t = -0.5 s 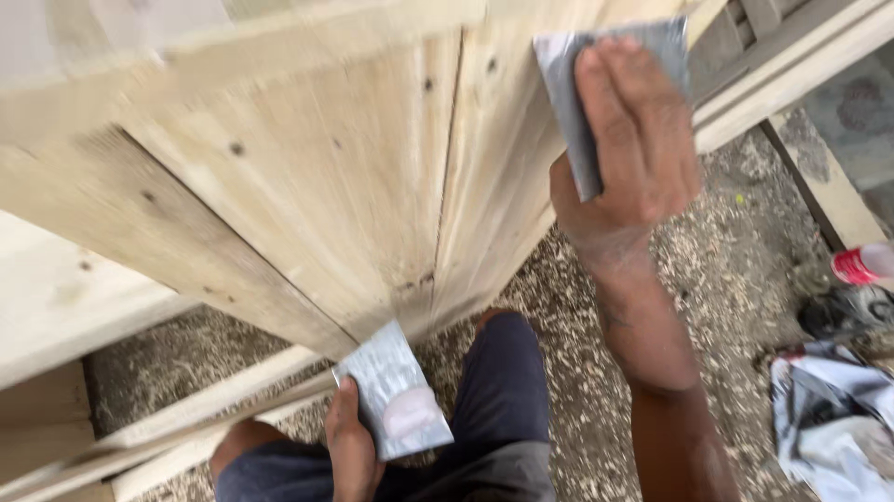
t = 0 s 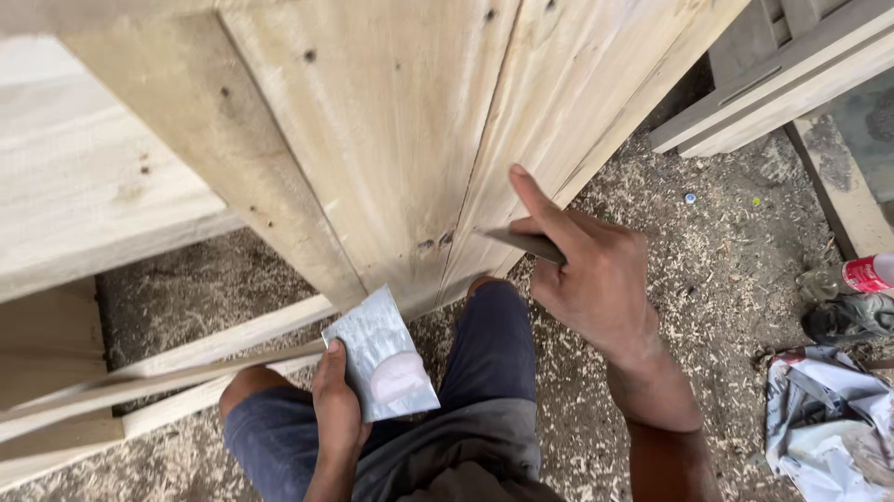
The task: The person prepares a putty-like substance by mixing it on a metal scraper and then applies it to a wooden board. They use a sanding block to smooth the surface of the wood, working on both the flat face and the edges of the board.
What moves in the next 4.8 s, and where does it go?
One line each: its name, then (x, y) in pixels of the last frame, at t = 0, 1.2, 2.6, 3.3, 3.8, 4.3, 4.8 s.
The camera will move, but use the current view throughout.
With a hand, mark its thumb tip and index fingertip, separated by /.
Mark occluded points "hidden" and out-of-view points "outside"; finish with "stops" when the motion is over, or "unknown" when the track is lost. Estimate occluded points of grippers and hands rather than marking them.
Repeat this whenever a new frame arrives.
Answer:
light metal scraper with pink putty blob: (380, 357) (328, 383) (273, 332) (280, 359) (264, 359) (309, 391) (353, 405)
dark gray metal scraper: (528, 243) (452, 237) (470, 326) (568, 84) (617, 104) (577, 36) (582, 23)
left hand: (334, 342)/(361, 332) (282, 374)/(309, 360) (211, 359)/(248, 341) (220, 366)/(247, 334) (198, 378)/(221, 337) (268, 431)/(281, 394) (318, 449)/(323, 410)
right hand: (546, 215)/(524, 170) (482, 248)/(489, 150) (445, 337)/(443, 321) (579, 64)/(557, 36) (545, 121)/(528, 116) (533, 102)/(499, 92) (536, 73)/(506, 73)

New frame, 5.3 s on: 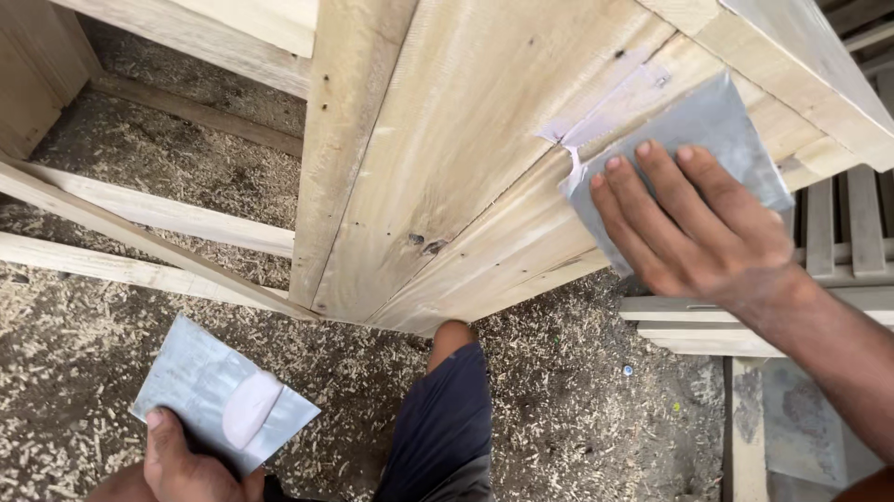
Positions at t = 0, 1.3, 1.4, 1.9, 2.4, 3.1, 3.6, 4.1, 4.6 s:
light metal scraper with pink putty blob: (223, 395) (283, 311) (289, 304) (289, 284) (381, 259) (377, 262) (302, 281) (315, 280) (345, 269)
dark gray metal scraper: (676, 170) (655, 177) (640, 134) (504, 235) (459, 357) (490, 354) (627, 172) (613, 163) (604, 159)
left hand: (153, 412)/(184, 373) (221, 310)/(252, 290) (226, 297)/(259, 278) (232, 259)/(265, 244) (326, 269)/(354, 251) (325, 278)/(345, 258) (241, 287)/(262, 265) (251, 285)/(277, 262) (298, 300)/(309, 268)
right hand: (616, 180)/(596, 162) (617, 155)/(614, 143) (605, 117)/(617, 111) (491, 219)/(490, 201) (439, 374)/(455, 369) (467, 364)/(460, 356) (570, 181)/(566, 157) (554, 191)/(559, 158) (560, 182)/(548, 162)

